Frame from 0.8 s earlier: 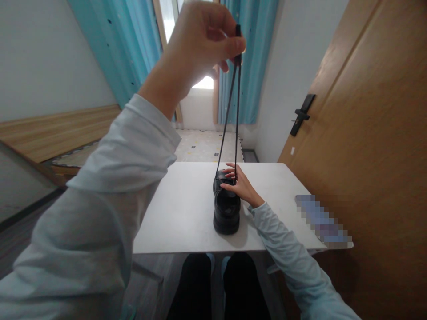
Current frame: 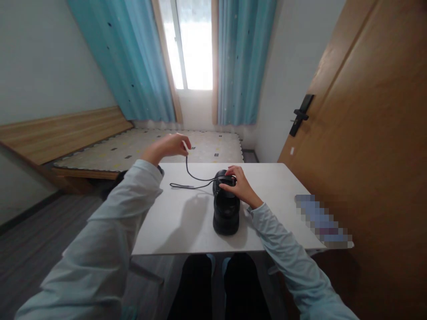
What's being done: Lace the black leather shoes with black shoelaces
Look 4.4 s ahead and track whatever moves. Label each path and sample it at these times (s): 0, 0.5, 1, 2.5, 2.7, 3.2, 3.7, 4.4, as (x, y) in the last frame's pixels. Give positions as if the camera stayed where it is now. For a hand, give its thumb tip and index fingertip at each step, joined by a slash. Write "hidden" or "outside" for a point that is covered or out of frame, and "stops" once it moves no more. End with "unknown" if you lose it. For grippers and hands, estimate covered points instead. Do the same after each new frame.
black shoelace: (195, 180) (201, 184) (202, 184) (210, 184) (211, 183) (208, 181) (213, 178) (230, 173)
left hand: (188, 156)/(189, 151) (208, 172)/(206, 167) (211, 178)/(211, 177) (216, 181)/(213, 181) (217, 183)/(214, 181) (200, 178)/(206, 176) (204, 172)/(207, 170) (220, 184)/(222, 176)
right hand: (220, 185)/(225, 175) (222, 186)/(219, 182) (221, 185)/(218, 181) (221, 186)/(219, 184) (221, 185)/(219, 185) (225, 183)/(226, 184) (234, 173)/(238, 176) (268, 152)/(270, 158)

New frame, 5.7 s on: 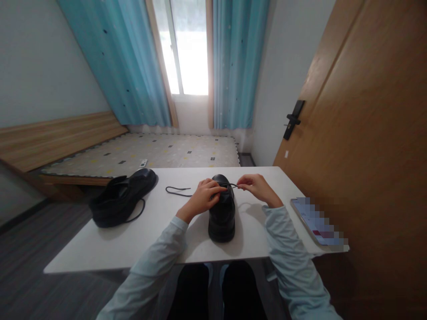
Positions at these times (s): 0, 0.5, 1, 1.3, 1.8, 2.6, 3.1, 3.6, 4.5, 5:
black shoelace: (230, 186) (229, 187) (228, 188) (227, 187) (226, 187) (216, 182) (211, 184) (209, 187) (215, 191) (214, 190)
left hand: (218, 194)/(228, 191) (220, 194)/(227, 190) (223, 195)/(226, 190) (225, 194)/(225, 191) (225, 192)/(225, 191) (207, 168)/(205, 170) (198, 167)/(197, 170) (208, 179)/(206, 181) (217, 193)/(215, 191) (214, 185)/(214, 186)
right hand: (237, 187)/(237, 187) (232, 190)/(232, 190) (233, 190)/(230, 190) (231, 191)/(230, 187) (229, 190)/(228, 186) (228, 196)/(227, 181) (232, 197)/(223, 197) (230, 195)/(221, 196) (220, 196)/(217, 196) (219, 195)/(219, 197)

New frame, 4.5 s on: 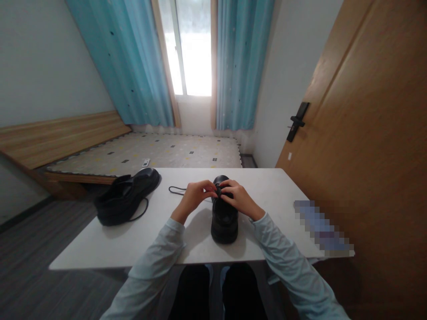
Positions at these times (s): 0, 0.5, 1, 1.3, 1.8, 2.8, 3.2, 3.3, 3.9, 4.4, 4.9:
black shoelace: (216, 191) (215, 190) (218, 191) (218, 189) (214, 188) (208, 190) (208, 190) (209, 190) (212, 188) (225, 188) (228, 183)
left hand: (218, 193)/(216, 191) (215, 185)/(215, 186) (216, 188)/(214, 190) (216, 188)/(213, 190) (200, 184)/(201, 185) (183, 192)/(185, 191) (183, 187)/(184, 187) (184, 185)/(185, 184) (208, 176)/(209, 177) (231, 181)/(230, 182) (224, 180)/(229, 178)
right hand: (220, 196)/(218, 197) (220, 195)/(219, 197) (226, 197)/(228, 199) (233, 198)/(236, 199) (240, 204)/(244, 206) (239, 190)/(244, 195) (241, 183)/(244, 188) (242, 182)/(244, 187) (239, 178)/(236, 176) (230, 183)/(230, 185) (237, 184)/(239, 184)

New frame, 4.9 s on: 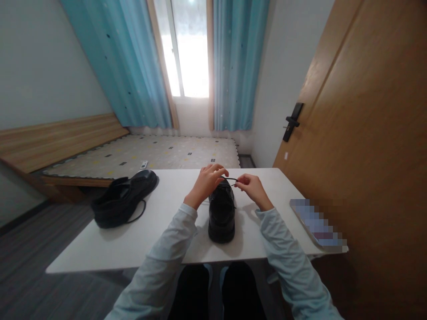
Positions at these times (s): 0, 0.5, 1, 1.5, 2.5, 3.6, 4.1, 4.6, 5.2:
black shoelace: (227, 182) (228, 185) (228, 189) (227, 190) (223, 183) (215, 185) (217, 189) (217, 190) (215, 193)
left hand: (223, 180)/(228, 178) (221, 186)/(225, 185) (222, 187)/(225, 187) (223, 188)/(225, 187) (200, 166)/(198, 169) (201, 172)/(197, 174) (212, 186)/(214, 186) (213, 189)/(214, 190) (213, 191)/(214, 191)
right hand: (235, 183)/(237, 183) (233, 189)/(235, 188) (228, 191)/(233, 192) (230, 190)/(231, 190) (238, 183)/(243, 183) (227, 188)/(224, 189) (224, 186)/(221, 190) stops

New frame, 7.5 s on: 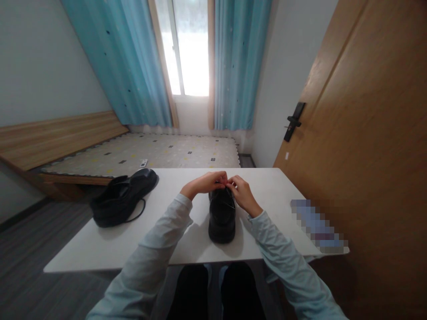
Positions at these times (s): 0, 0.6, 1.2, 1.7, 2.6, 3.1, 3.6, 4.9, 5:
black shoelace: (224, 189) (225, 190) (225, 188) (216, 183) (212, 189) (214, 189) stops
left hand: (225, 187)/(224, 185) (223, 184)/(225, 185) (225, 182)/(226, 182) (208, 171)/(207, 172) (211, 184)/(212, 185) (214, 188)/(214, 187) stops
right hand: (228, 184)/(227, 187) (226, 185)/(229, 178) (227, 184)/(230, 182) (227, 187)/(224, 188) (224, 184)/(222, 187) stops

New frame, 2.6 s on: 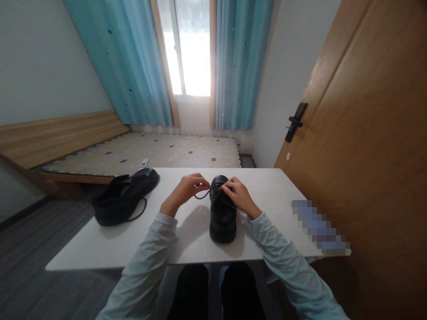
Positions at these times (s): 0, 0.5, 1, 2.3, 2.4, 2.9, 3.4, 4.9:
black shoelace: (210, 192) (212, 192) (212, 192) (214, 194) (215, 194) (216, 194) (215, 194) (231, 181)
left hand: (210, 187)/(210, 188) (212, 191)/(212, 190) (211, 190)/(211, 191) (213, 190)/(212, 188) (213, 190)/(212, 188) (214, 190)/(213, 189) (214, 190)/(213, 190) (218, 196)/(217, 187)
right hand: (222, 186)/(220, 190) (223, 185)/(219, 189) (223, 184)/(219, 189) (221, 189)/(218, 189) (221, 189)/(218, 190) (220, 191)/(218, 193) (220, 191)/(218, 194) (258, 166)/(257, 167)

